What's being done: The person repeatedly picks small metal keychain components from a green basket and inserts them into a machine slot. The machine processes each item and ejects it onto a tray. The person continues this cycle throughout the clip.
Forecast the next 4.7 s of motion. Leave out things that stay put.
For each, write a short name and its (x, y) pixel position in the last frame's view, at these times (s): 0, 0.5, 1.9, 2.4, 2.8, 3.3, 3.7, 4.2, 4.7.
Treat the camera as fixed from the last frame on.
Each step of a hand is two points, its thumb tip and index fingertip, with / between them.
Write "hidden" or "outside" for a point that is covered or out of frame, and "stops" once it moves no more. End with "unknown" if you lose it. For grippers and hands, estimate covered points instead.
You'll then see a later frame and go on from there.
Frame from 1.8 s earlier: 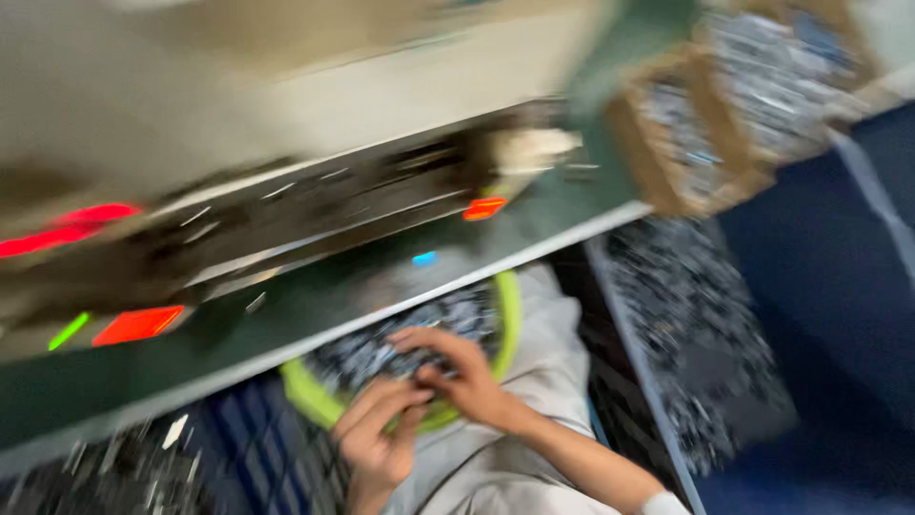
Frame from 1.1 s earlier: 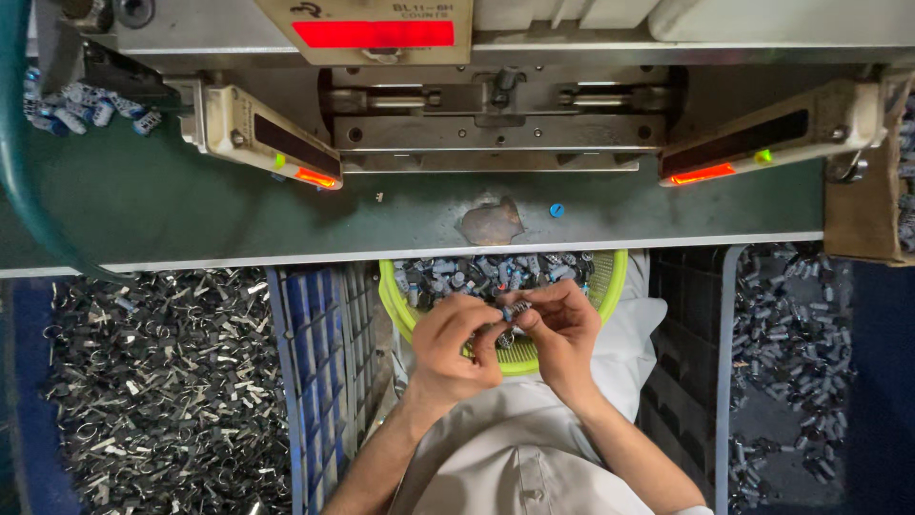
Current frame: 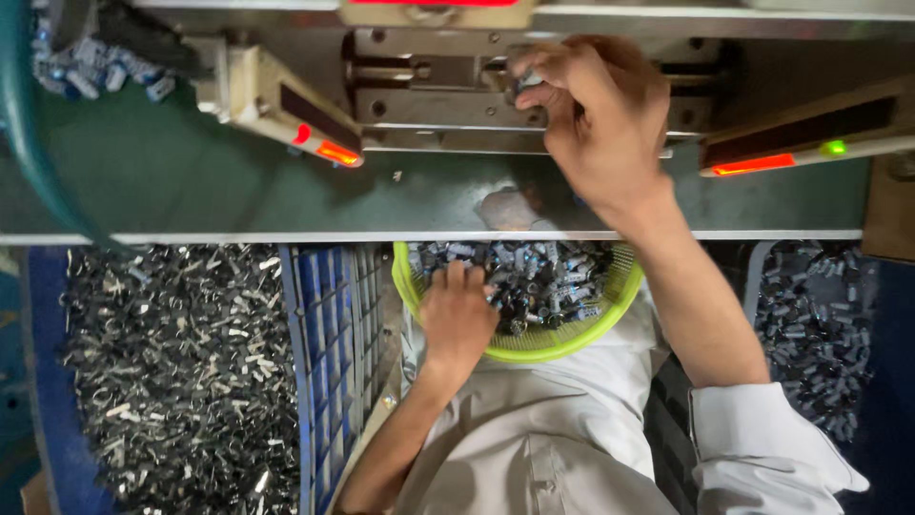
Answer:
grey cylinder with blue cap: hidden hidden (571, 243) (553, 69) (561, 72) (561, 72) hidden hidden hidden
grey cylinder with blue cap: hidden hidden hidden hidden (494, 309) (535, 311) (513, 321) (513, 317) (552, 305)
dark metal ring clip: hidden (476, 313) (451, 316) hidden hidden hidden hidden hidden hidden
left hand: (488, 293)/(480, 281) (469, 328)/(470, 316) (438, 328)/(438, 325) (453, 324)/(463, 332) (483, 327)/(468, 305) (501, 347)/(493, 340) (473, 349)/(457, 325) (507, 340)/(500, 331) (296, 333)/(272, 329)
right hand: (566, 74)/(549, 72) (544, 59)/(549, 52) (561, 231)/(577, 251) (579, 61)/(569, 75) (519, 309)/(516, 304) (531, 309)/(550, 305) (513, 316)/(537, 301) (519, 325)/(536, 312) (557, 312)/(563, 290)

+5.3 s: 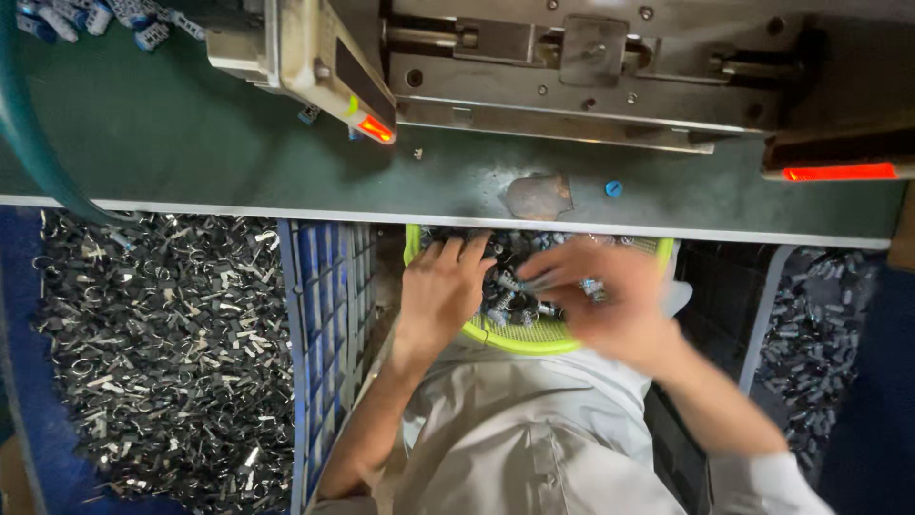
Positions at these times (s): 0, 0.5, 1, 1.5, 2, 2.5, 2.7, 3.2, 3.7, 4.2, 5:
grey cylinder with blue cap: (540, 282) (532, 285) (525, 287) (590, 46) (604, 52) (604, 52) hidden hidden hidden hidden hidden
grey cylinder with blue cap: hidden hidden hidden hidden (520, 289) (529, 276) (556, 279) (597, 40) (591, 51) (591, 51) hidden
grey cylinder with blue cap: hidden hidden hidden hidden hidden hidden hidden hidden (518, 308) (547, 301) (627, 81)
left hand: (489, 261)/(483, 236) (476, 268)/(485, 248) (502, 320)/(513, 302) (456, 304)/(475, 306) (495, 322)/(483, 303) (481, 325)/(488, 314) (320, 364)/(293, 352) (483, 252)/(475, 232) (490, 308)/(494, 293) (527, 318)/(523, 297) (456, 291)/(479, 304)
right hand: (556, 288)/(564, 276) (522, 288)/(521, 258) (526, 287)/(543, 274) (621, 41)/(610, 31) (508, 290)/(504, 269) (536, 281)/(551, 268) (552, 273)/(576, 259) (621, 28)/(618, 25) (527, 296)/(521, 288) (566, 296)/(569, 280) (654, 104)/(653, 91)

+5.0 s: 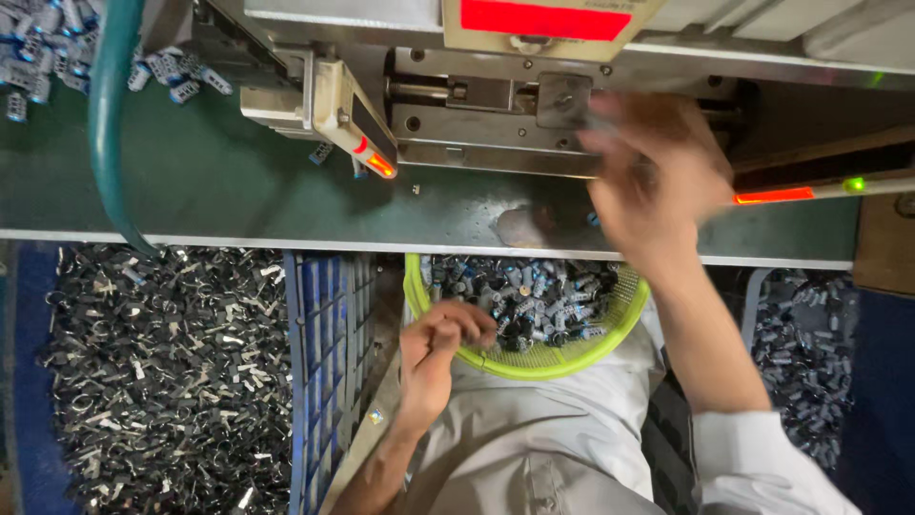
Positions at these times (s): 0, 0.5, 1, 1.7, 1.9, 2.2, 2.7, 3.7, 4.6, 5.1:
grey cylinder with blue cap: (598, 124) (574, 100) (574, 100) hidden hidden hidden hidden hidden hidden hidden
grey cylinder with blue cap: hidden hidden (522, 327) (574, 88) (569, 93) (565, 97) (565, 97) hidden hidden hidden
grey cylinder with blue cap: hidden hidden hidden hidden hidden hidden (537, 327) (566, 88) (551, 100) hidden
left hand: (453, 317)/(475, 331) (441, 328)/(454, 338) (503, 336)/(499, 329) (470, 287)/(468, 277) (484, 296)/(502, 271) (490, 290)/(496, 281) (517, 335)/(520, 320) (479, 312)/(489, 291) (512, 340)/(506, 322) (499, 378)/(505, 357)
right hand: (623, 144)/(620, 133) (527, 327)/(552, 254) (532, 327)/(557, 323) (591, 84)/(593, 70) (592, 100)/(578, 98) (600, 249)/(576, 245) (548, 326)/(561, 313) (603, 98)/(593, 84) (544, 334)/(563, 323) (548, 318)/(554, 311)

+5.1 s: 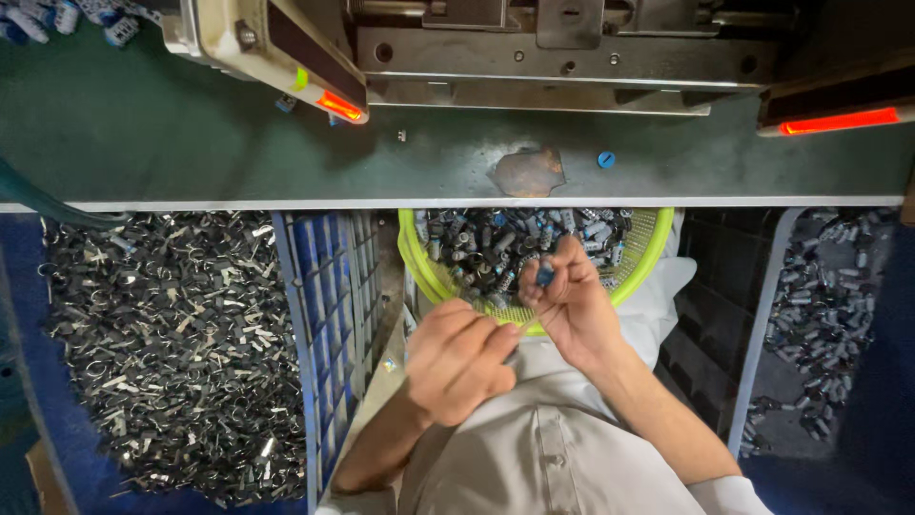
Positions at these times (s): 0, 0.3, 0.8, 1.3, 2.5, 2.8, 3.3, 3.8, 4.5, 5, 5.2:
grey cylinder with blue cap: (545, 276) (605, 160) (573, 13) (585, 11) hidden hidden hidden hidden hidden hidden hidden
grey cylinder with blue cap: hidden hidden (499, 286) (525, 287) (553, 10) (562, 13) (562, 13) hidden hidden hidden hidden
grey cylinder with blue cap: hidden hidden hidden hidden hidden hidden hidden (522, 274) (516, 295) (544, 295) (530, 284)
dark metal ring clip: (479, 295) (472, 298) (452, 290) hidden hidden hidden hidden hidden hidden hidden hidden
left hand: (502, 337)/(508, 316) (474, 296)/(470, 285) (478, 295)/(467, 280) (505, 293)/(500, 277) (474, 236)/(476, 230) (480, 239)/(474, 240) (490, 271)/(484, 259) (500, 282)/(496, 265) (497, 341)/(496, 322) (527, 320)/(509, 287) (524, 295)/(513, 287)
right hand: (555, 269)/(562, 261) (622, 162)/(660, 149) (633, 65)/(612, 56) (529, 292)/(555, 281) (612, 72)/(600, 30) (553, 252)/(543, 247) (520, 282)/(529, 247) (531, 275)/(538, 262) (520, 307)/(541, 295) (558, 293)/(584, 297) (541, 307)/(572, 294)

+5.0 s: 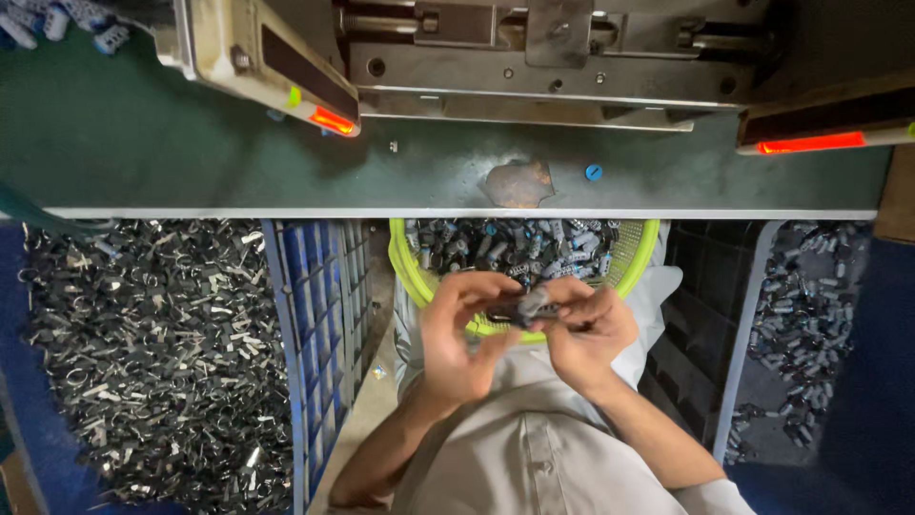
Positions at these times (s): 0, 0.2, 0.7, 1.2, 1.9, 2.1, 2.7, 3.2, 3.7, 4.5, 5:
grey cylinder with blue cap: (533, 303) (520, 293) (526, 304) (635, 194) (569, 32) (569, 32) (569, 32) hidden hidden hidden hidden
grey cylinder with blue cap: hidden hidden hidden hidden hidden hidden (528, 288) (597, 76) (567, 31) (567, 31) hidden
grey cylinder with blue cap: hidden hidden hidden hidden hidden hidden hidden hidden hidden (524, 299) (546, 267)
left hand: (516, 329)/(499, 296) (514, 304)/(503, 296) (507, 313)/(505, 301) (475, 295)/(471, 288) (488, 282)/(476, 269) (484, 276)/(480, 262) (505, 315)/(501, 311) (450, 306)/(474, 313) (440, 306)/(460, 315) (501, 303)/(492, 270) (177, 388)/(173, 389)
right hand: (548, 302)/(573, 306) (531, 315)/(561, 303) (529, 308)/(554, 296) (649, 180)/(668, 192) (575, 225)/(585, 244) (538, 272)/(526, 256) (525, 285)/(553, 271) (618, 101)/(609, 70) (584, 212)/(572, 181) (519, 306)/(549, 290) (534, 294)/(553, 252)

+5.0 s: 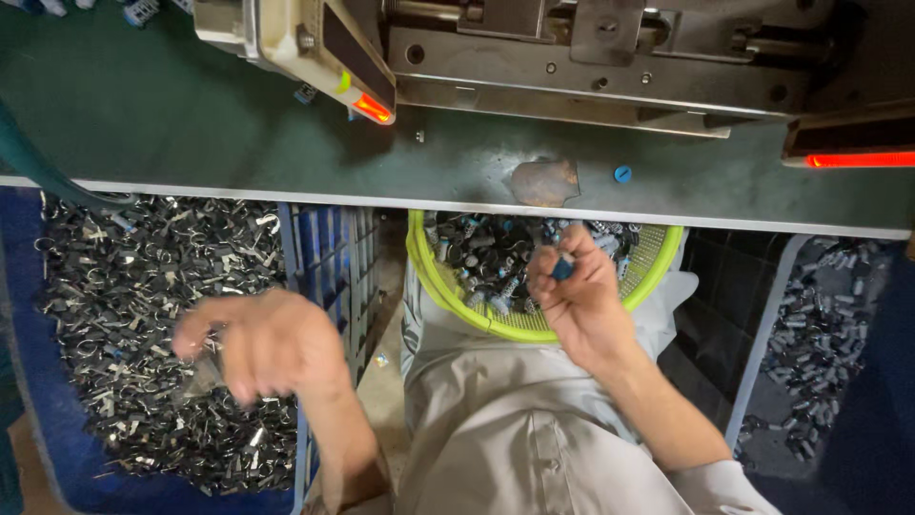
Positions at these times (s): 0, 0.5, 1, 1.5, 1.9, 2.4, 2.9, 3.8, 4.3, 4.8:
grey cylinder with blue cap: (563, 267) (619, 13) (601, 24) (601, 24) (601, 24) hidden hidden hidden hidden hidden
grey cylinder with blue cap: hidden hidden hidden (543, 296) (575, 273) (607, 26) (610, 23) hidden hidden hidden
grey cylinder with blue cap: hidden hidden hidden hidden hidden hidden (509, 299) (600, 226) (597, 23) (579, 36)
left hand: (189, 366)/(185, 367) (445, 294)/(450, 275) (482, 291)/(489, 277) (514, 313)/(534, 298) (475, 313)/(476, 305) (464, 326)/(475, 336) (485, 312)/(486, 313) (280, 354)/(300, 334) (513, 320)/(508, 277) (460, 287)/(476, 279)
right hand: (549, 294)/(570, 252) (664, 11)/(658, 5) (624, 139)/(603, 128) (543, 308)/(566, 292) (578, 267)/(593, 257) (666, 40)/outside (522, 301)/(520, 281) (621, 225)/(656, 219) (648, 42)/(619, 32) (554, 296)/(542, 280)

